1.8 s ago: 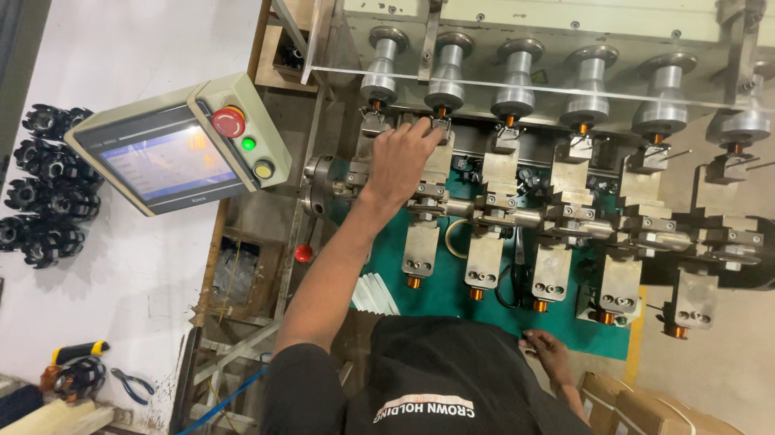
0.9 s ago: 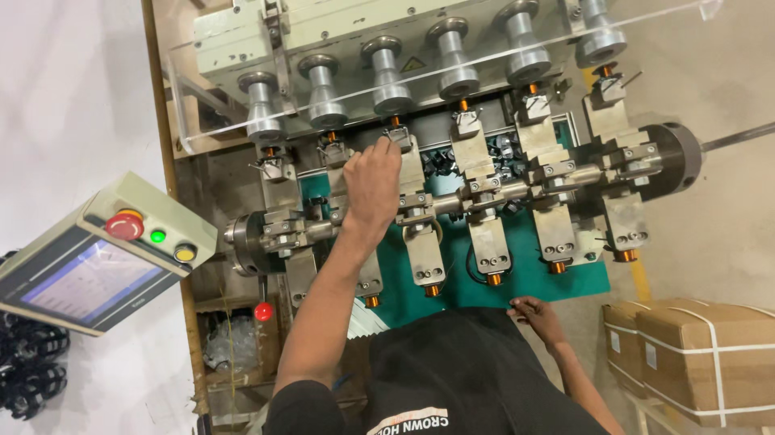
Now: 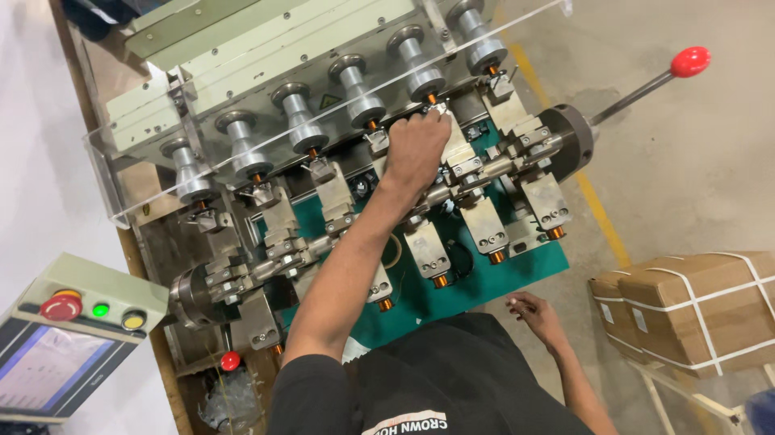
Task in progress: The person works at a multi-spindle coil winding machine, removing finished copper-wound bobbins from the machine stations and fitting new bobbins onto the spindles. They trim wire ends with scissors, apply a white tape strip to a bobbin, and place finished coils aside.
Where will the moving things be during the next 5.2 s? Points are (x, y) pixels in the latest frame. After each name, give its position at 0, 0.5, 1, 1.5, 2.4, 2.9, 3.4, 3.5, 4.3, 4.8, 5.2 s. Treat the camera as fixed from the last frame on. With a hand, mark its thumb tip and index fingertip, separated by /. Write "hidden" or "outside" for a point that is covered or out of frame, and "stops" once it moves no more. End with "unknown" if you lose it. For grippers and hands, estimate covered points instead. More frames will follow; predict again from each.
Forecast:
copper-wound black bobbin: (556, 232) (556, 232) (560, 234) (496, 300) (321, 369) (322, 370) (333, 375) (319, 382) (257, 364) (301, 368) (301, 361)
white tape strip: hidden hidden hidden hidden hidden hidden hidden hidden (352, 339) (343, 352) (354, 366)
left hand: (430, 137)/(438, 129) (495, 100)/(499, 92) (494, 262)/(495, 254) (476, 315)/(462, 296) (337, 371)/(331, 336) (337, 373)/(335, 338) (347, 379)/(338, 333) (327, 385)/(312, 334) (269, 370)/(260, 347) (313, 374)/(310, 352) (310, 366)/(313, 346)
right hand: (508, 293)/(503, 291) (580, 257)/(574, 250) (559, 233)/(553, 227) (504, 305)/(507, 275) (360, 334)/(364, 335) (366, 350)/(353, 345) (370, 358)/(344, 360) (351, 340)/(335, 340) (355, 340)/(355, 342) (366, 365)/(368, 365) (371, 363)/(377, 367)

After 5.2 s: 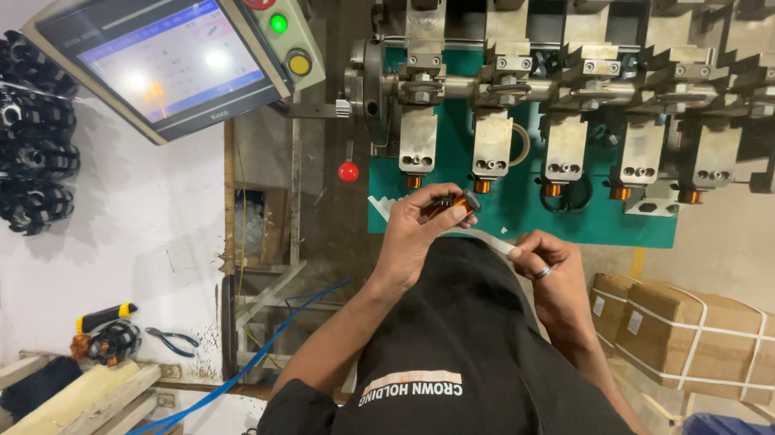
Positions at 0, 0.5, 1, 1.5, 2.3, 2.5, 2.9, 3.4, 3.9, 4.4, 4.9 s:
copper-wound black bobbin: (461, 204) (475, 198) (493, 225) (508, 248) hidden hidden hidden (508, 173) stops
copper-wound black bobbin: (690, 196) (690, 196) (690, 196) (690, 196) (666, 197) (671, 202) (613, 242) (522, 195) (512, 212) (525, 228) (442, 197)
white tape strip: (484, 238) (494, 225) (504, 200) (511, 251) hidden hidden hidden hidden hidden hidden hidden
left hand: (461, 214)/(464, 197) (473, 206)/(478, 191) (500, 234)/(498, 218) (521, 240)/(508, 236) (491, 187)/(493, 166) (521, 233)/(510, 213) (596, 251)/(585, 234) (512, 219)/(515, 178) (496, 233)/(503, 203) (510, 239)/(515, 210) (439, 212)/(438, 181)
right hand: (509, 242)/(513, 248) (523, 246)/(528, 255) (514, 206)/(513, 187) (512, 264)/(517, 248) (656, 204)/(649, 191) (649, 208)/(656, 195) (585, 256)/(607, 232) (515, 224)/(516, 225) (507, 239)/(507, 235) (527, 207)/(520, 193) (460, 236)/(458, 239)

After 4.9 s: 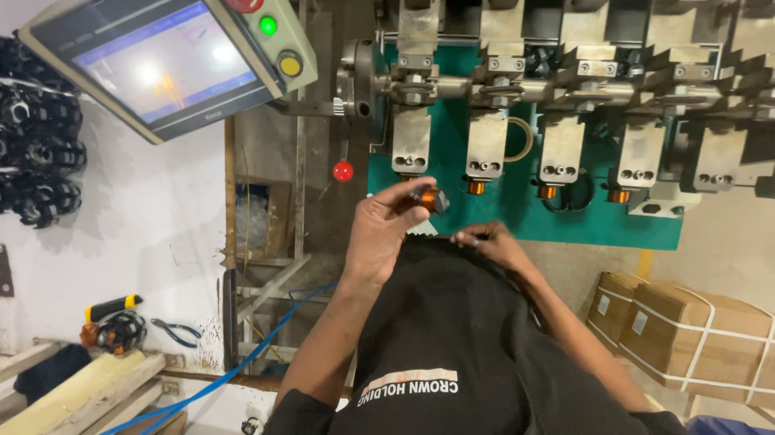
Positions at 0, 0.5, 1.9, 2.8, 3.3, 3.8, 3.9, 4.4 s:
copper-wound black bobbin: (431, 199) (363, 174) (515, 243) (493, 217) (517, 255) (552, 268) (554, 261) (487, 227)
white tape strip: hidden (419, 217) (525, 234) (503, 234) (494, 237) (477, 229) (475, 228) (466, 223)
left hand: (431, 213)/(431, 182) (369, 186)/(369, 164) (488, 232)/(491, 210) (485, 231)/(483, 204) (492, 253)/(493, 237) (487, 238)/(487, 225) (485, 239)/(485, 226) (470, 221)/(465, 212)
right hand: (458, 234)/(456, 237) (433, 225)/(432, 231) (520, 250)/(540, 221) (513, 259)/(517, 273) (509, 227)/(517, 207) (519, 261)/(529, 252) (516, 274)/(528, 261) (516, 257)/(515, 250)

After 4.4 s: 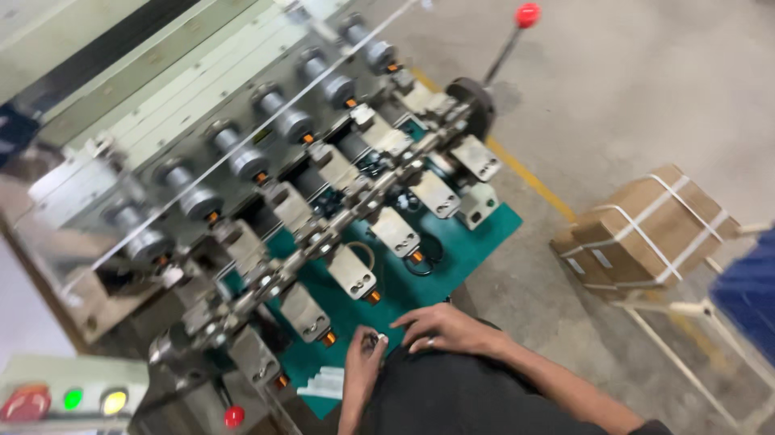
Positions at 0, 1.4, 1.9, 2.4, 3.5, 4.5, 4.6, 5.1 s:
copper-wound black bobbin: (417, 256) (433, 300) (378, 342) (330, 347) (229, 423) (334, 395) (327, 388) (347, 384)
white tape strip: hidden hidden hidden hidden (350, 367) (367, 339) (365, 343) (389, 351)
left hand: (382, 336)/(374, 332) (464, 337)/(463, 327) (381, 338)/(389, 321) (351, 358)/(336, 328) (237, 432)/(233, 409) (343, 394)/(335, 373) (343, 388)/(335, 370) (363, 378)/(357, 379)
right hand: (414, 343)/(408, 339) (446, 310)/(442, 291) (400, 348)/(388, 335) (383, 351)/(382, 345) (372, 367)/(375, 374) (328, 356)/(325, 351) (331, 366)/(320, 352) (375, 394)/(367, 379)

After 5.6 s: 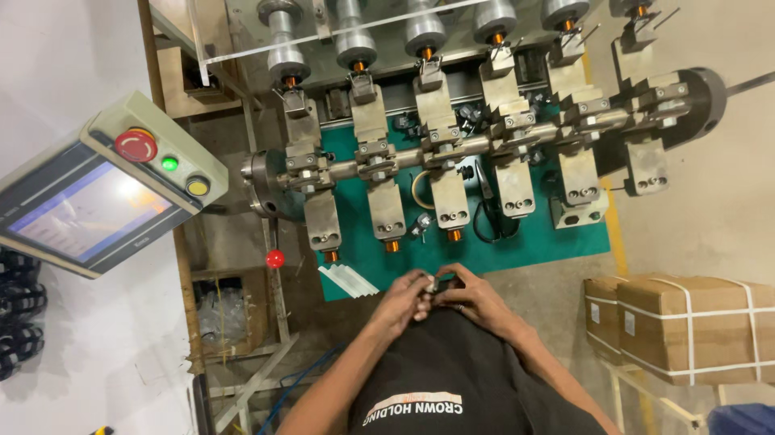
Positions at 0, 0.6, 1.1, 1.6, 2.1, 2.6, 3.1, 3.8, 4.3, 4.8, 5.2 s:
copper-wound black bobbin: (455, 234) (452, 235) (448, 268) (408, 249) (407, 248) (423, 247) (264, 263) (301, 278) (406, 252) (489, 215) (488, 227)
white tape strip: hidden hidden hidden hidden hidden hidden (332, 280) (349, 249) (425, 241) hidden hidden
left hand: (430, 274)/(427, 276) (427, 285)/(409, 282) (465, 271)/(452, 263) (415, 270)/(415, 241) (426, 269)/(430, 240) (441, 267)/(439, 232) (299, 273)/(292, 254) (348, 281)/(338, 260) (429, 266)/(430, 248) (489, 230)/(479, 229) (468, 257)/(466, 261)
right hand: (446, 307)/(440, 301) (457, 241)/(446, 245) (463, 288)/(467, 266) (434, 264)/(429, 238) (438, 285)/(432, 277) (456, 250)/(443, 246) (394, 294)/(393, 300) (389, 275)/(393, 274) (437, 239)/(438, 231) (493, 226)/(490, 217) (492, 268)/(485, 264)

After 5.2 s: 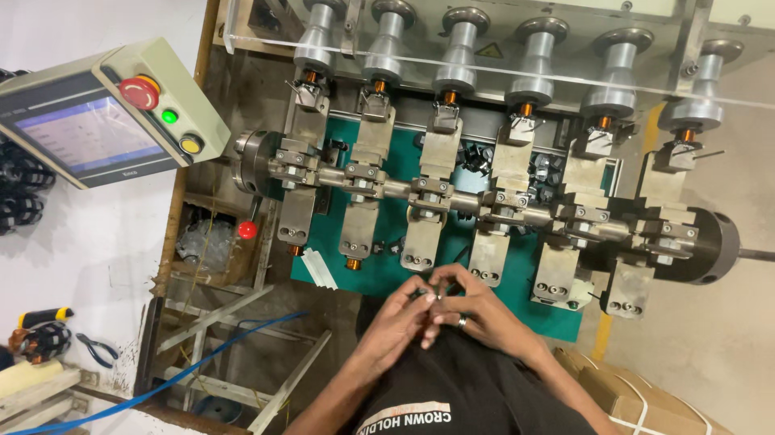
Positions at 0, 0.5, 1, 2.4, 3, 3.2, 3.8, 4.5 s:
copper-wound black bobbin: (354, 263) (354, 263) (360, 263) (285, 268) (266, 286) (218, 266) (183, 245) (244, 309)
white tape strip: hidden hidden hidden hidden hidden hidden (332, 273) (348, 280)
left hand: (426, 300)/(425, 302) (398, 273)/(378, 263) (355, 288)/(354, 284) (344, 290)/(357, 260) (325, 292)/(337, 244) (284, 275)/(292, 243) (240, 251)/(241, 228) (324, 301)/(333, 288)
right hand: (437, 324)/(433, 317) (421, 297)/(413, 291) (375, 265)/(378, 258) (365, 285)/(364, 280) (363, 273)/(355, 263) (349, 291)/(348, 294) (336, 279)/(336, 282) (363, 277)/(365, 276)

